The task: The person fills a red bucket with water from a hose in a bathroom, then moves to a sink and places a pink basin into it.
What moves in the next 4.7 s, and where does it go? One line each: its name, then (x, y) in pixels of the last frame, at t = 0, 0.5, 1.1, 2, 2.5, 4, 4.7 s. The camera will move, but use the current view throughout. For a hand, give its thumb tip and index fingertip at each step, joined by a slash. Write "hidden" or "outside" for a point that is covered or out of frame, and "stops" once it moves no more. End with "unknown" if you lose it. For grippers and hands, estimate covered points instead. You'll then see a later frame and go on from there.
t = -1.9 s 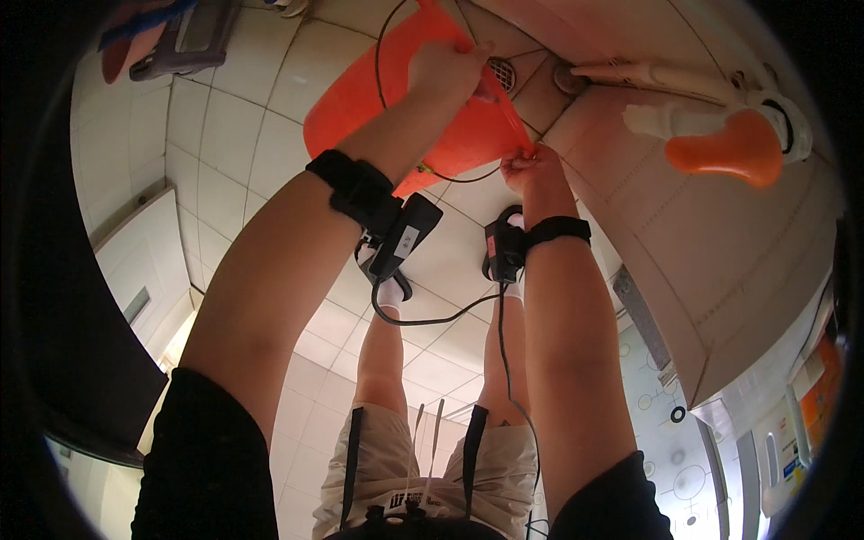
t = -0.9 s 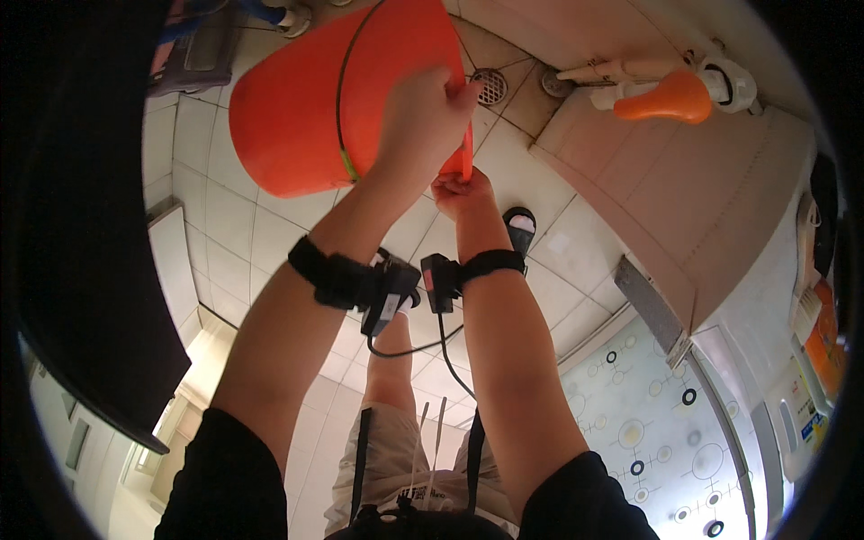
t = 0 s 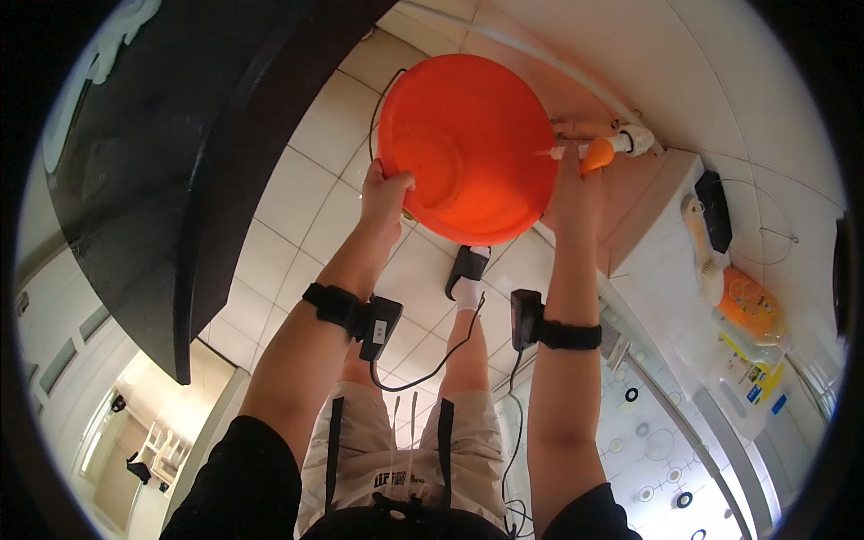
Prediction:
red plastic bucket: (463, 148) (426, 159) (441, 168) (438, 139) (457, 143) (473, 141) (455, 136)
left hand: (394, 187)/(386, 166) (374, 204)/(365, 190) (371, 190)/(369, 174) (353, 178)/(336, 159) (372, 170)/(351, 148) (384, 160)/(367, 140) (375, 174)/(365, 158)
right hand: (552, 151)/(560, 159) (528, 199)/(533, 196) (456, 240)/(450, 249) (454, 208)/(459, 206) (470, 207)/(467, 210) (489, 201)/(489, 201) (479, 212)/(481, 213)

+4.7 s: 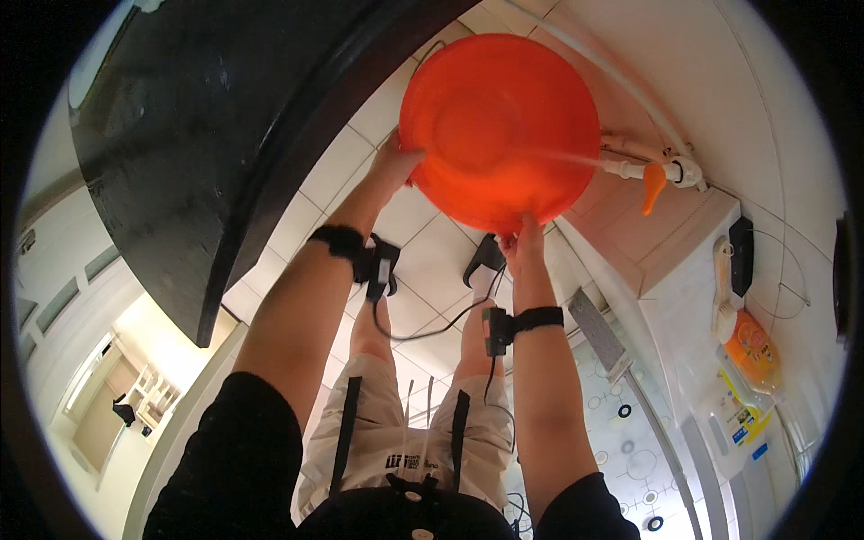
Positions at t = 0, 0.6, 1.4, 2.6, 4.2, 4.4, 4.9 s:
red plastic bucket: (498, 132) (499, 152) (450, 160) (429, 139) (234, 320) (245, 330) (264, 381)
orange tap handle: (652, 186) (644, 189) (641, 187) (641, 187) (641, 187) (641, 187) (643, 202)
left hand: (411, 160)/(400, 140) (421, 170)/(409, 151) (375, 185)/(349, 165) (268, 333)/(268, 327) (204, 368)/(214, 361) (216, 380)/(224, 371) (240, 428)/(248, 420)
right hand: (510, 213)/(510, 212) (612, 190)/(616, 206) (440, 231)/(449, 218) (478, 139)/(476, 156) (268, 379)/(267, 366) (371, 367)/(385, 364) (592, 179)/(601, 192)

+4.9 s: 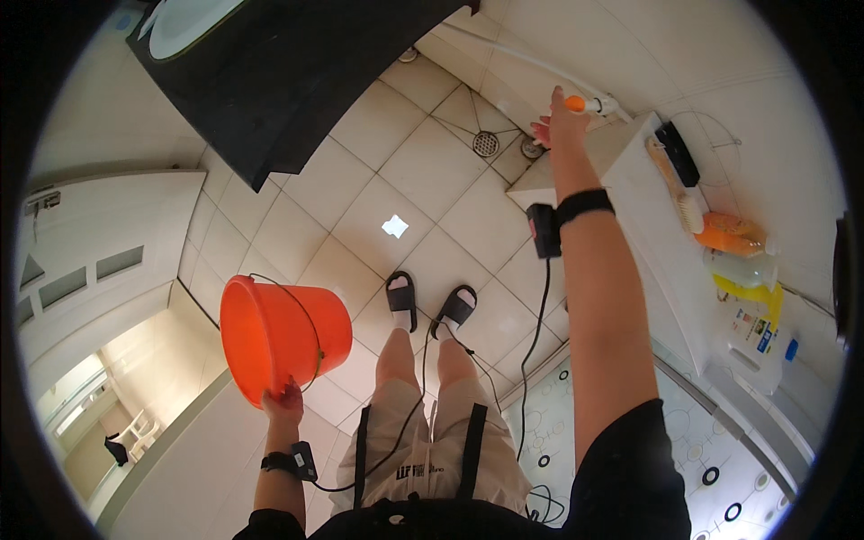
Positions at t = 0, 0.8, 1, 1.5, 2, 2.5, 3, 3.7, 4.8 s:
red plastic bucket: (282, 337) (395, 205) (455, 139) (478, 101) (480, 104) (476, 101) (489, 103) (485, 115) (486, 112)
orange tap handle: (575, 104) (577, 91) (548, 87) (570, 88) stops
left hand: (251, 387)/(261, 378) (357, 255)/(349, 252) (405, 173)/(393, 171) (447, 129)/(433, 132) (445, 129)/(428, 136) (448, 129)/(435, 136) (459, 126)/(442, 131) (446, 135)/(433, 138) (468, 118)/(457, 120)
right hand: (532, 92)/(550, 114) (541, 109)/(568, 107) (510, 122)/(532, 107) (512, 181)/(530, 182) (534, 161)/(534, 161) (510, 114)/(510, 109) (523, 121)/(518, 120) (504, 165)/(498, 178) (523, 160)/(519, 168)

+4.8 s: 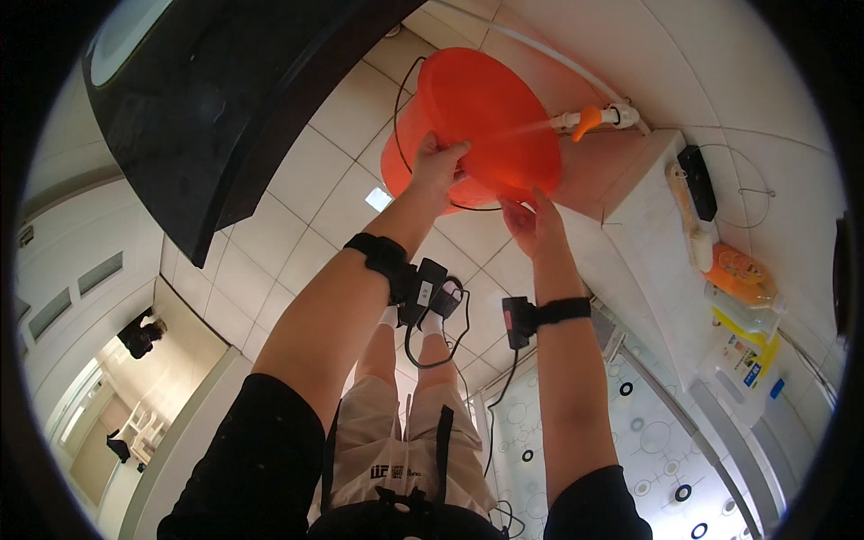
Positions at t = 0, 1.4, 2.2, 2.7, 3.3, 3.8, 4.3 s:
red plastic bucket: (473, 130) (435, 118) (434, 131) (452, 127) (444, 127) (440, 127) (429, 146)
orange tap handle: (587, 121) (577, 115) (595, 127) (605, 126) (591, 123) (589, 124) (571, 108)
left hand: (451, 142)/(437, 143) (468, 136)/(450, 136) (471, 134)/(452, 127) (472, 133)/(452, 130) (461, 134)/(444, 130) (457, 131)/(439, 135) (362, 190)/(359, 194)
right hand: (512, 187)/(507, 193) (575, 134)/(568, 110) (578, 147)/(566, 117) (583, 147)/(569, 110) (577, 147)/(556, 109) (570, 148)/(554, 111) (539, 114)/(556, 90)

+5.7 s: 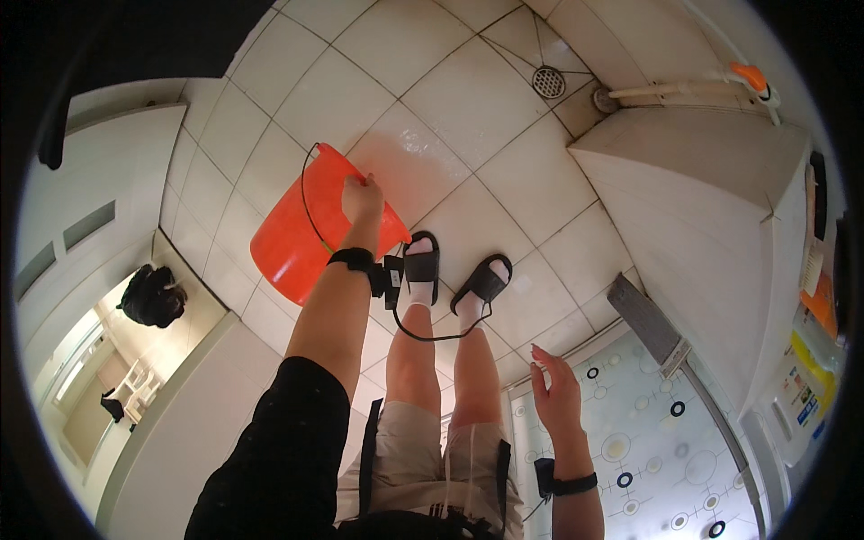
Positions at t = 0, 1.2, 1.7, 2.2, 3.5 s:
red plastic bucket: (321, 227) (529, 109) (547, 93) (575, 79) (585, 75)
left hand: (352, 179)/(344, 188) (501, 107)/(482, 92) (507, 100)/(495, 82) (532, 82)/(512, 74) outside
right hand: (517, 372)/(517, 354) (774, 82)/(784, 97) (725, 45)/(736, 48) (733, 65)/(727, 39) (705, 530)/(702, 519)

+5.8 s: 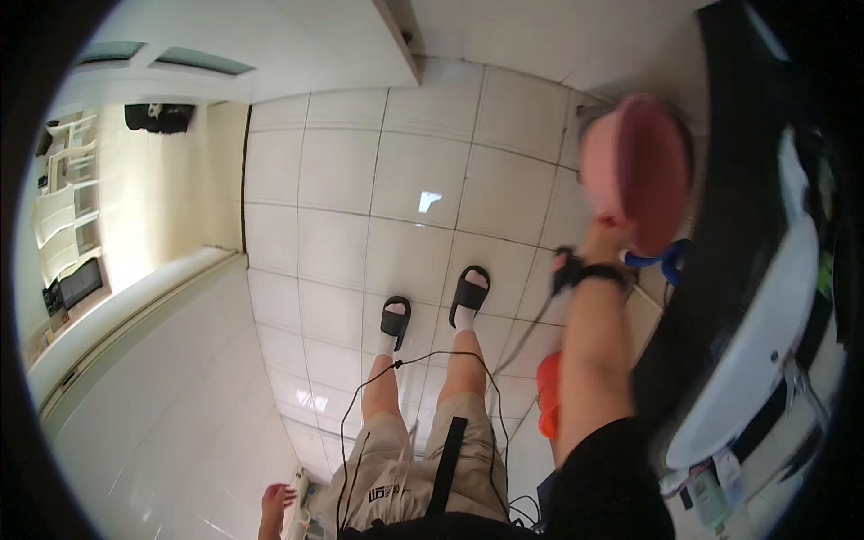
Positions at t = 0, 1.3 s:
pink plastic basin: (637, 175) (777, 456)
left hand: (272, 453)/(271, 449) (765, 473)/(765, 461)
right hand: (595, 228)/(591, 225) (770, 423)/(770, 407)

